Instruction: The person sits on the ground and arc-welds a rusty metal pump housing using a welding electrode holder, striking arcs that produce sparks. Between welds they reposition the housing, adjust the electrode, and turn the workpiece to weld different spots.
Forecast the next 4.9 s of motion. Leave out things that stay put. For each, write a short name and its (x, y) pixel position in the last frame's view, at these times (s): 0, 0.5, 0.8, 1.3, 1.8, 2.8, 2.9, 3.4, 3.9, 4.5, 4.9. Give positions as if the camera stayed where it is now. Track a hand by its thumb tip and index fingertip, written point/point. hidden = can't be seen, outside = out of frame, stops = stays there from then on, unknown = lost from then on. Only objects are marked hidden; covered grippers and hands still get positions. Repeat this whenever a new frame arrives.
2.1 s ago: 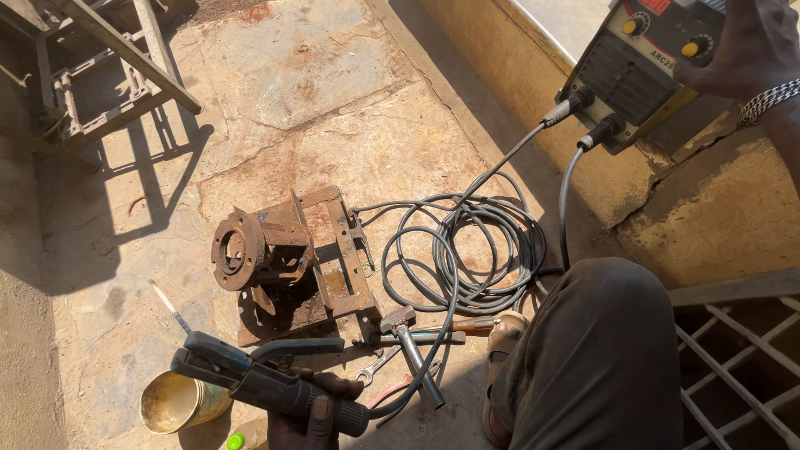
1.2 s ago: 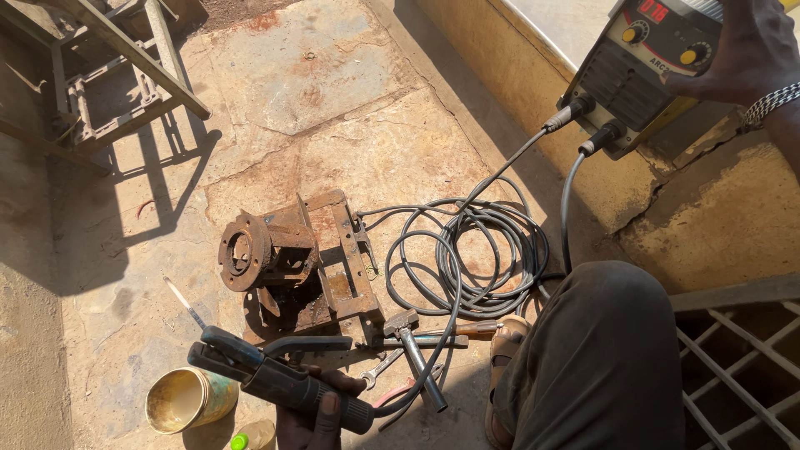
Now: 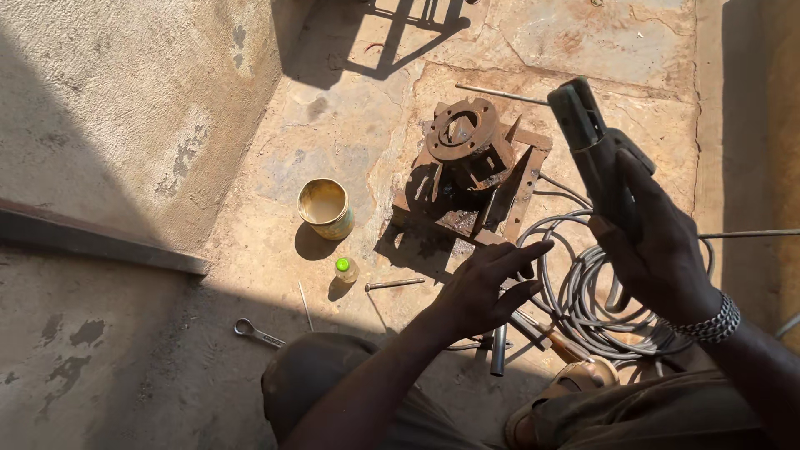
black welding electrode holder: (602, 175) (611, 163) (595, 163) (583, 167) (580, 171) (581, 171) (581, 172) (578, 177) (579, 174) (573, 176) (579, 175)
left hand: (532, 292)/(535, 249) (471, 312)/(466, 279) (466, 312)/(458, 280) (463, 315)/(456, 281) (464, 315)/(454, 285) (462, 324)/(459, 290) stops
right hand: (598, 225)/(627, 157) (626, 201)/(628, 155) (612, 198)/(611, 158) (596, 200)/(593, 163) (599, 208)/(590, 166) (597, 198)/(590, 167) (597, 201)/(592, 167) (593, 212)/(589, 173) (593, 211)/(590, 173) (584, 212)/(583, 174) (590, 208)/(586, 173)

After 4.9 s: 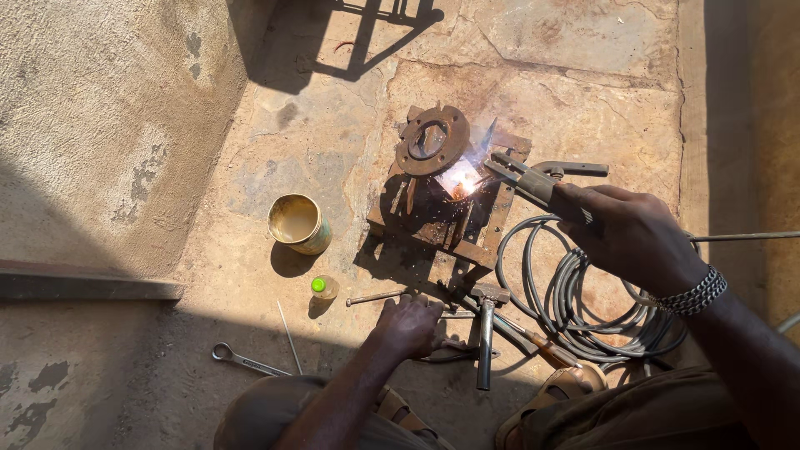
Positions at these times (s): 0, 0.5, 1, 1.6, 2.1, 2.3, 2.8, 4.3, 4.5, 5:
black welding electrode holder: (545, 191) (544, 189) (604, 169) (524, 231) (418, 272) (446, 300) (449, 294) (427, 291) stops
steel chisel with teal paint: (504, 326) (504, 326) (504, 326) (504, 326) (504, 326) hidden hidden (499, 193) (500, 162) (510, 159)
left hand: (443, 346)/(438, 306) (441, 345)/(439, 305) (447, 350)/(443, 316) (519, 308)/(517, 266) (468, 307)/(456, 299) (492, 341)/(480, 327) (490, 318)/(477, 307) (462, 328)/(453, 309) stops
right hand: (558, 227)/(552, 189) (557, 227)/(557, 181) (617, 211)/(626, 155) (532, 289)/(555, 245) (487, 292)/(482, 283) (489, 348)/(495, 331) (494, 313)/(503, 311) (533, 202)/(513, 192) (546, 198)/(520, 181) (553, 199)/(526, 179)

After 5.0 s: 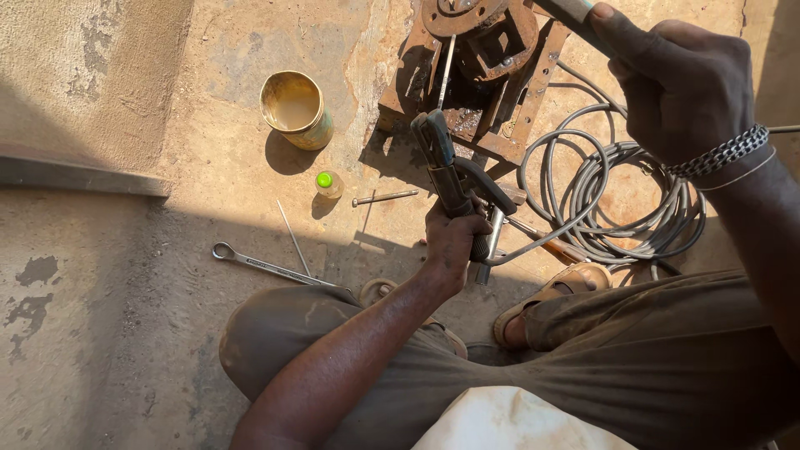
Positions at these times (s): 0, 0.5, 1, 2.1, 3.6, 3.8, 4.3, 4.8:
black welding electrode holder: (450, 184) (448, 184) (449, 181) (442, 183) (441, 181) (443, 175) (435, 176) (442, 177)
steel chisel with teal paint: (578, 10) (569, 7) (543, 11) (580, 35) (556, 47) (526, 78) (530, 54) (529, 59)
left hand: (487, 225)/(478, 205) (486, 226)/(476, 207) (487, 220)/(476, 200) (482, 221)/(471, 200) (480, 220)/(470, 202) (485, 212)/(471, 194) (477, 212)/(465, 197) (482, 215)/(470, 198)
right hand: (631, 62)/(604, 32) (619, 63)/(600, 23) (613, 68)/(582, 43) (608, 76)/(583, 39) (586, 68)/(585, 59) (574, 101)/(557, 82) (586, 95)/(564, 73) (592, 106)/(572, 81)

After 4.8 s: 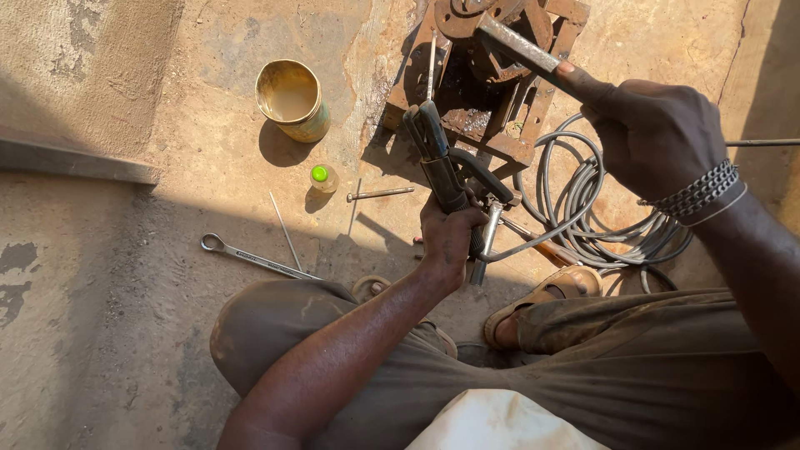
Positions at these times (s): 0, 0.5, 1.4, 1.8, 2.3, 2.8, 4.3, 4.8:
black welding electrode holder: (442, 176) (440, 177) (440, 182) (434, 181) (441, 184) (441, 182) (633, 57) (625, 61)
steel chisel with teal paint: (540, 60) (528, 73) (540, 90) (565, 92) (508, 211) (501, 212) (520, 195) (520, 195)
left hand: (482, 218)/(470, 199) (481, 215)/(470, 198) (481, 218)/(469, 202) (479, 215)/(465, 200) (479, 223)/(466, 205) (482, 218)/(467, 203) (465, 282)/(475, 253) (464, 282)/(475, 252)
right hand: (600, 112)/(581, 85) (587, 117)/(566, 98) (585, 121)/(568, 98) (585, 123)/(571, 101) (514, 213)/(518, 205) (513, 208)/(499, 190) (651, 109)/(677, 64) (642, 109)/(664, 63)

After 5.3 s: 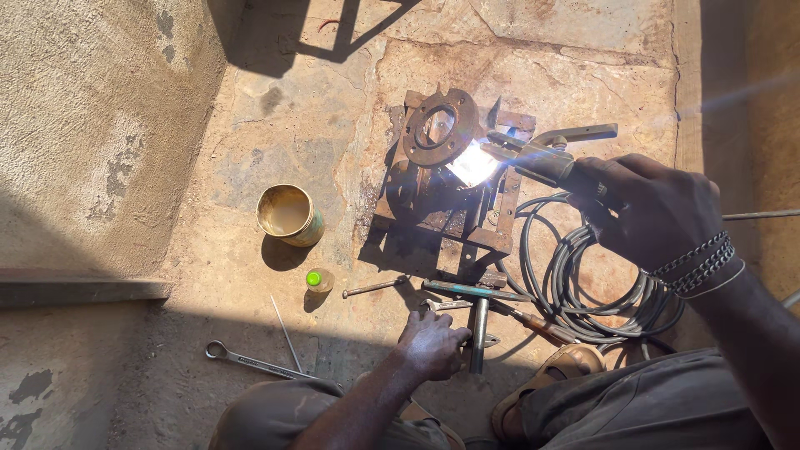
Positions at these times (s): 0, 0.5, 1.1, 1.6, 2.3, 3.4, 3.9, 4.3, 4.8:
black welding electrode holder: (551, 166) (550, 170) (546, 168) (543, 168) (479, 260) (415, 255) (401, 259) (412, 261) (412, 255)
steel chisel with teal paint: (475, 291) (475, 291) (475, 291) (475, 291) (475, 291) (472, 275) (552, 183) (530, 188) (514, 185)
left hand: (458, 363)/(464, 334) (460, 367)/(465, 336) (458, 363)/(467, 335) (459, 367)/(467, 334) (511, 317)/(509, 272) (457, 286)/(451, 278) (439, 296)/(431, 273) (448, 301)/(442, 279) (449, 290)/(441, 271)
right hand: (581, 204)/(577, 163) (570, 205)/(580, 172) (569, 202)/(577, 168) (561, 203)/(572, 168) (519, 318)/(528, 284) (477, 280)/(495, 268) (567, 226)/(573, 207) (566, 214)/(551, 192) (554, 201)/(533, 185)

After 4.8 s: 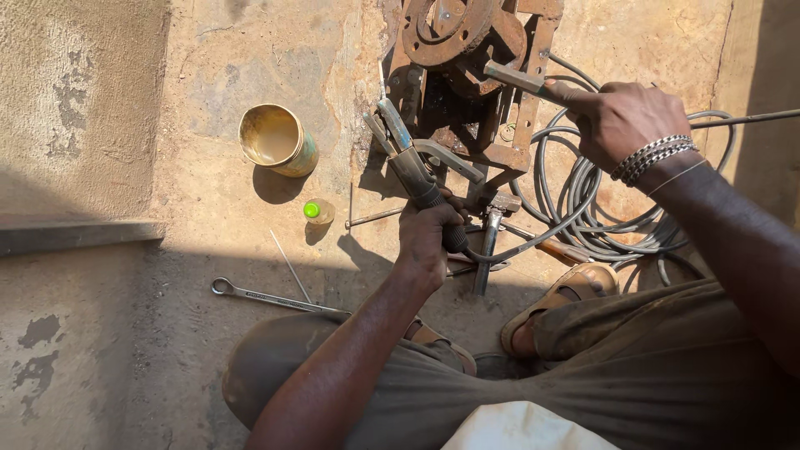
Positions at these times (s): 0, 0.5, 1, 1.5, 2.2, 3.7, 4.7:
steel chisel with teal paint: (535, 86) (522, 102) (525, 89) (521, 84) (581, 64) (560, 83) (559, 86)
right hand: (581, 105)/(556, 86) (570, 124)/(542, 104) (570, 108)/(541, 84) (560, 112)/(542, 93) (605, 107)/(589, 74) (578, 119)/(556, 85) (572, 119)/(553, 84)

